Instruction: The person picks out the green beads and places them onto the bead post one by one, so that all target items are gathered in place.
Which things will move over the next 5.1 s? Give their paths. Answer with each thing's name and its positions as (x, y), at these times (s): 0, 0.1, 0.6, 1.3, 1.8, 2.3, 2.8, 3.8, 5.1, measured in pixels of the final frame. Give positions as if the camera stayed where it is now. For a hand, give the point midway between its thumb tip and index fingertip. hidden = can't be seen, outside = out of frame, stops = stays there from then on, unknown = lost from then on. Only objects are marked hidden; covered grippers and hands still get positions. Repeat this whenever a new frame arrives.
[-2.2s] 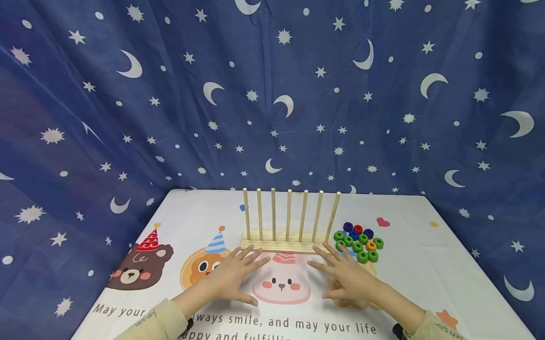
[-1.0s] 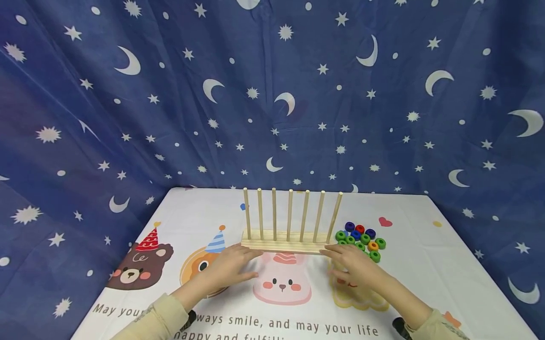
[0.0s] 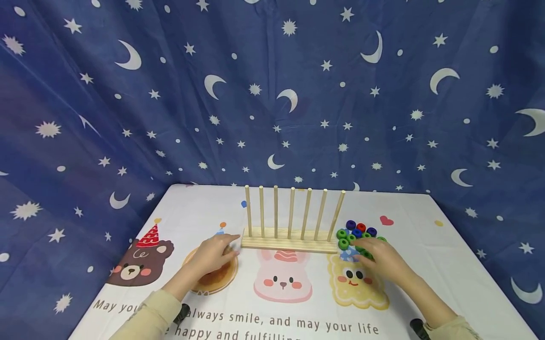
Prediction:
right hand: (352, 250) (356, 249) (380, 242) (382, 242) (381, 244) (381, 243) (382, 244) stops

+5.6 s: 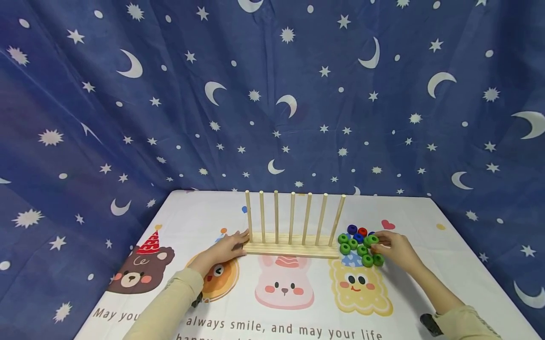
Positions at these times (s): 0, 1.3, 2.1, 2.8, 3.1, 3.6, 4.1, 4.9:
green wooden bead: (372, 240) (335, 234) (311, 222) (293, 214) (286, 209) (271, 198) (263, 187) (260, 188)
right hand: (371, 242) (334, 236) (310, 222) (292, 216) (285, 211) (270, 200) (262, 189) (258, 190)

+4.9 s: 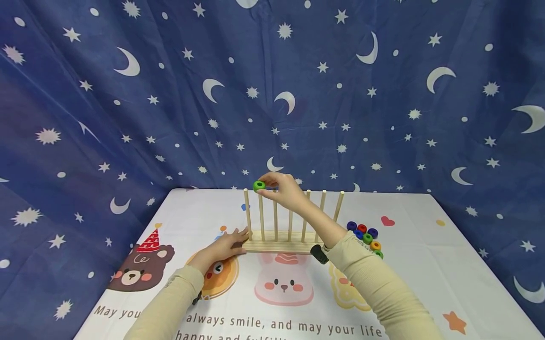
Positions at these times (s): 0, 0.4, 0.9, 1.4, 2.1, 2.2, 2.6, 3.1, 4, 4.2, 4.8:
green wooden bead: (259, 186) (259, 191) (263, 237) stops
right hand: (257, 188) (257, 187) (256, 186) (258, 184) (259, 185) (260, 186) (267, 192) (279, 203) (317, 228) (328, 232) (352, 245)

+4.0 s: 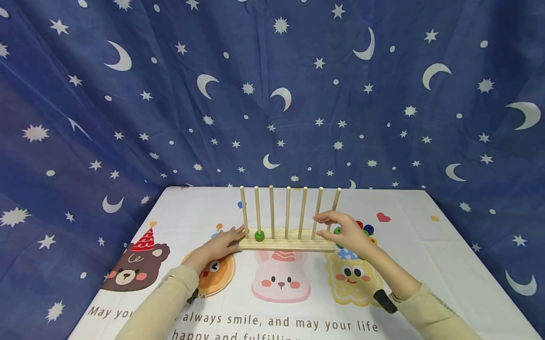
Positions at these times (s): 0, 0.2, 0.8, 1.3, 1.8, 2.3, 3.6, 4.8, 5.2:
right hand: (314, 226) (325, 229) (349, 242) (357, 249) (368, 252) (376, 254) (374, 257) (375, 259) (374, 253)

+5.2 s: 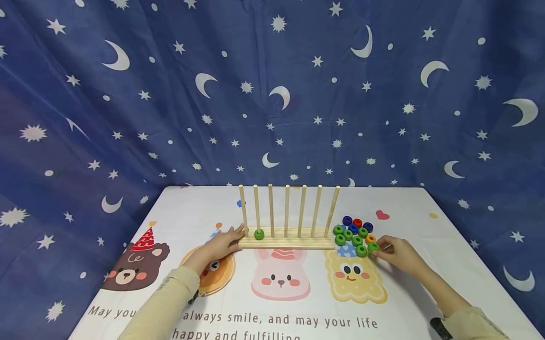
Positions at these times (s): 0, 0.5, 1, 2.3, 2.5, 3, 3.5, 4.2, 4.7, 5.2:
green wooden bead: (373, 247) (364, 246) (350, 241) (315, 222) (313, 217) (301, 207) (289, 193) (277, 182) (267, 178) (260, 180)
right hand: (373, 251) (365, 250) (351, 248) (317, 228) (314, 223) (303, 211) (289, 197) (278, 187) (268, 182) (259, 183)

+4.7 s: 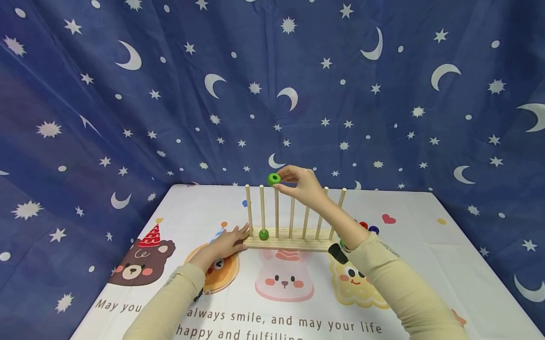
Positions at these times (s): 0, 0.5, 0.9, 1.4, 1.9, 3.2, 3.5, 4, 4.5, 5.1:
green wooden bead: (273, 178) (266, 180) (263, 181) (261, 192) (264, 230) stops
right hand: (274, 183) (266, 183) (263, 184) (262, 186) (263, 187) (283, 181) (314, 182) (360, 203) (371, 223) (378, 245)

